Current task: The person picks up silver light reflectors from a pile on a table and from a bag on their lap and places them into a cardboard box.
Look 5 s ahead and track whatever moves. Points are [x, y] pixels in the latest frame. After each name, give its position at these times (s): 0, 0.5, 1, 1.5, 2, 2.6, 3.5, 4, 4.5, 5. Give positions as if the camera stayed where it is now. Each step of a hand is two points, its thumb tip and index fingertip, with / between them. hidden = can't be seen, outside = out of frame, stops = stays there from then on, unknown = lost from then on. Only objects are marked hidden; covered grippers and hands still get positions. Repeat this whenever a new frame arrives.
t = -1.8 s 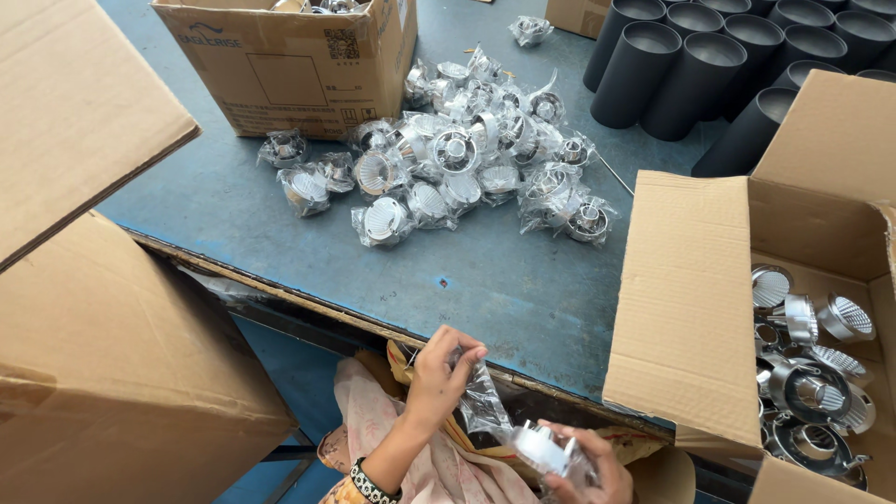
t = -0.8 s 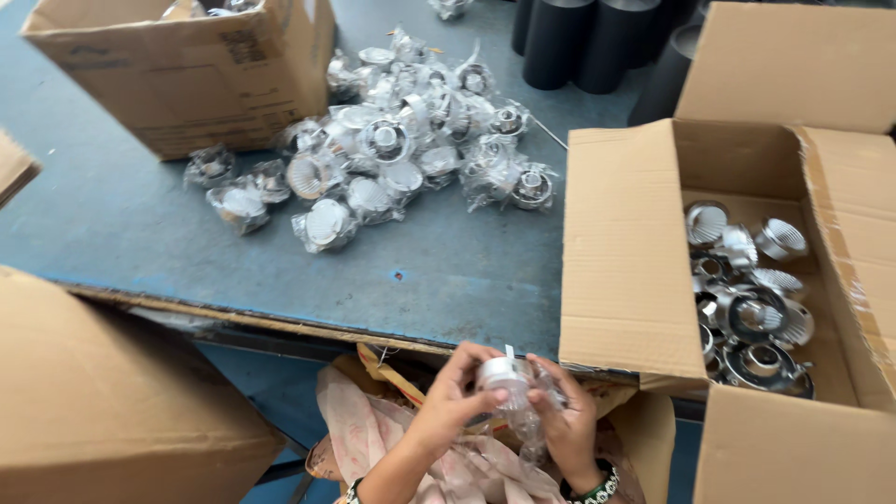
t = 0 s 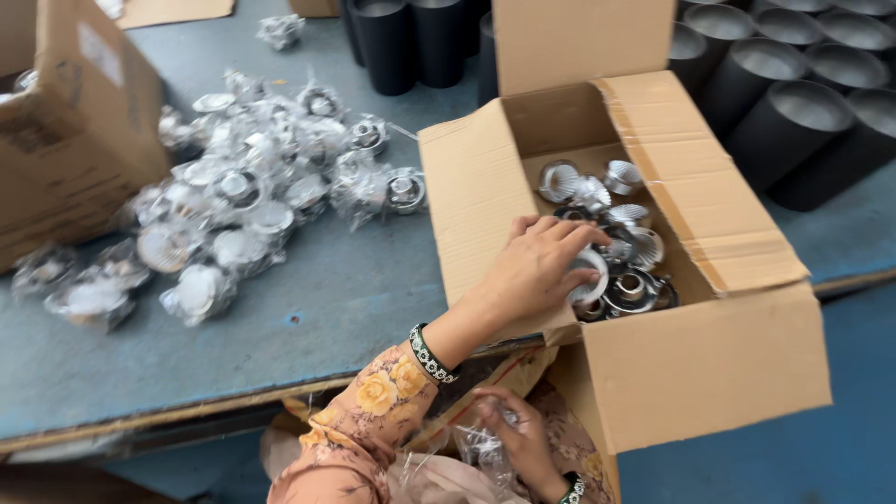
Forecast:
silver light reflector: [405, 190] [428, 204] [408, 209] [418, 359] [454, 395] [451, 411] [443, 417] [449, 423] [461, 426] [464, 441]
clear plastic wrapper: [486, 447] [475, 418] [503, 427] [473, 441] [492, 448] [486, 456] hidden hidden [494, 486] hidden
clear plastic wrapper: [405, 195] [431, 208] [425, 272] [417, 352] [449, 399] [453, 405] [436, 412] [443, 417] [456, 424] [452, 443]
left hand: [603, 276]/[607, 243] [438, 211]/[431, 182] [434, 237]/[425, 193] [383, 345]/[407, 325] [432, 392]/[446, 372] [469, 439]/[449, 382] [426, 423]/[415, 396] [430, 417]/[419, 408] [437, 428]/[434, 417] [429, 434]/[430, 438]
right hand: [483, 408]/[475, 397] [479, 392]/[474, 387] [504, 406]/[507, 399] [472, 410]/[465, 410] [481, 391]/[466, 379] [475, 414]/[453, 374] [431, 449]/[440, 379] [435, 459]/[445, 385] [452, 459]/[450, 395] [459, 471]/[449, 413]

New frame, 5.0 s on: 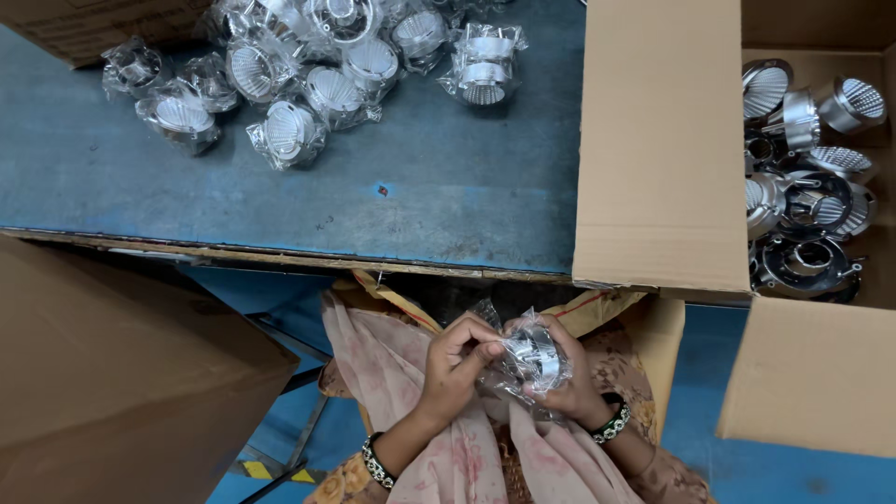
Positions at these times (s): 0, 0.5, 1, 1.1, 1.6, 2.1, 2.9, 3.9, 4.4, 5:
silver light reflector: [533, 357] [529, 356] [533, 347] [531, 342] [550, 308] [575, 310] [557, 316] [512, 297] [531, 293] [562, 238]
clear plastic wrapper: hidden hidden hidden hidden hidden hidden [570, 382] [559, 341] [537, 364] [530, 345]
clear plastic wrapper: [521, 357] [521, 350] [523, 350] [520, 345] [534, 313] [538, 324] [570, 336] [537, 265] [533, 327] [527, 318]
left hand: [498, 344]/[497, 347] [508, 353]/[508, 342] [503, 355]/[503, 341] [502, 347]/[500, 339] [501, 318]/[501, 320] [484, 296]/[490, 291] [526, 321]/[533, 298] [519, 317]/[500, 279] [530, 308]/[522, 264] [579, 247]/[599, 221]
right hand: [525, 386]/[518, 325] [522, 388]/[529, 321] [522, 373]/[517, 316] [521, 368]/[517, 314] [528, 310]/[541, 263] [547, 292]/[542, 247] [596, 332]/[561, 266] [590, 291]/[570, 287] [558, 318]/[554, 308] [557, 325]/[547, 295]

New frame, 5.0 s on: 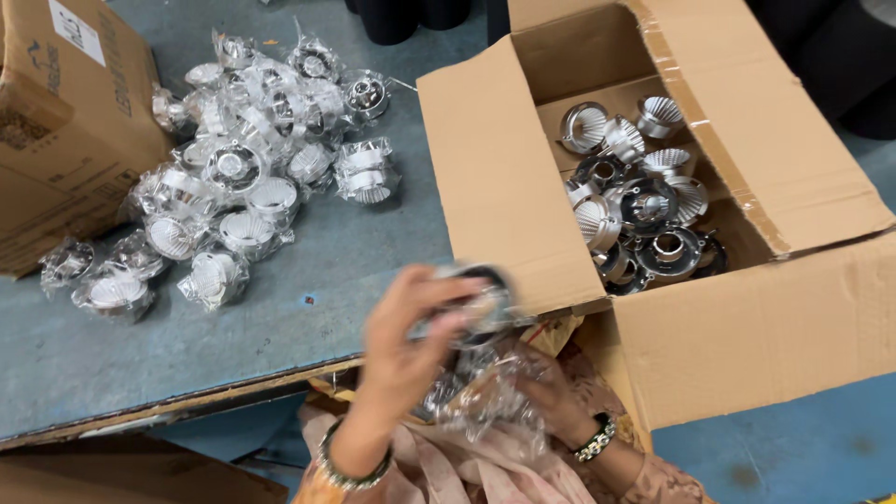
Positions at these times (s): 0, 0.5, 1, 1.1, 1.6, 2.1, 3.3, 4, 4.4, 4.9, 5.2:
silver light reflector: [473, 304] [601, 232] stops
silver light reflector: [364, 165] [364, 165] [364, 165] [364, 165] [364, 165] [364, 165] [449, 391] [462, 390] [472, 394] [482, 378] [478, 376]
clear plastic wrapper: [493, 406] [513, 413] [402, 393] hidden hidden hidden hidden hidden hidden hidden hidden
clear plastic wrapper: [483, 381] [505, 387] [402, 393] hidden hidden hidden hidden hidden hidden hidden hidden
clear plastic wrapper: [364, 158] [364, 158] [364, 158] [364, 158] [364, 158] [364, 158] [451, 387] [467, 387] [474, 390] [481, 371] [476, 370]
left hand: [458, 316]/[468, 290] [582, 257]/[594, 213] [377, 386]/[379, 372] [380, 391]/[382, 377] [446, 428]/[445, 402] [394, 257]/[385, 237] [463, 401]/[451, 371] [460, 394]/[463, 371] [463, 401]/[460, 375] [471, 379]/[467, 364] [472, 374]/[460, 346]
right hand: [510, 379]/[497, 353] [529, 387]/[519, 364] [429, 405]/[424, 399] [431, 386]/[425, 378] [506, 359]/[506, 349] [499, 366]/[498, 355] [473, 411]/[474, 351] [488, 396]/[481, 362] [495, 395]/[486, 369] [482, 375]/[487, 380] [478, 377]/[481, 386]

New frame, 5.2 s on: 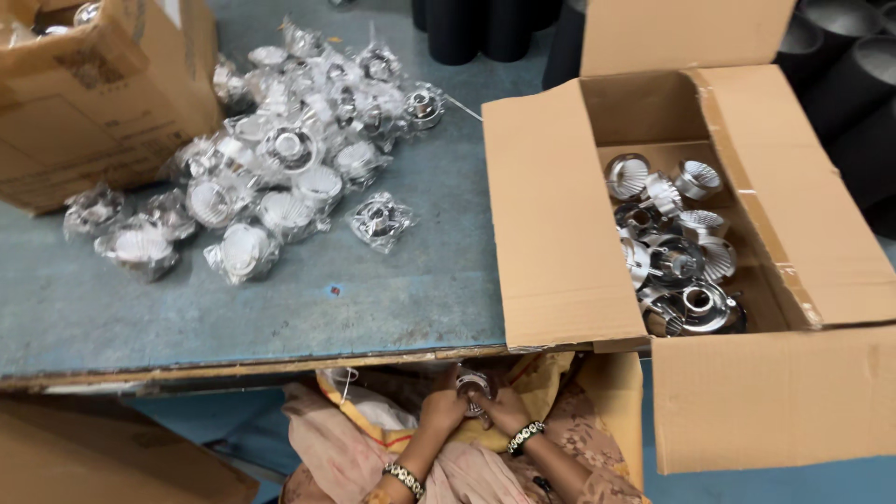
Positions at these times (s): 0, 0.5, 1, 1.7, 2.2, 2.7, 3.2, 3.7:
silver light reflector: [475, 391] [483, 395] [483, 400] [485, 400] [476, 390] [458, 409] [511, 375] [636, 193]
clear plastic wrapper: [475, 384] [487, 388] [486, 390] [490, 392] [487, 391] [481, 399] [501, 395] [517, 391]
left hand: [467, 388]/[457, 359] [478, 395]/[469, 381] [477, 392]/[474, 389] [476, 393]/[474, 389] [457, 387]/[454, 372] [456, 403]/[459, 379] [499, 378]/[523, 334] [553, 210]/[540, 163]
right hand: [472, 392]/[473, 402] [490, 395]/[492, 386] [494, 392]/[493, 393] [506, 380]/[498, 379] [511, 376]/[508, 374] [509, 384]/[499, 381] [527, 370]/[523, 351] [517, 361]/[513, 353]

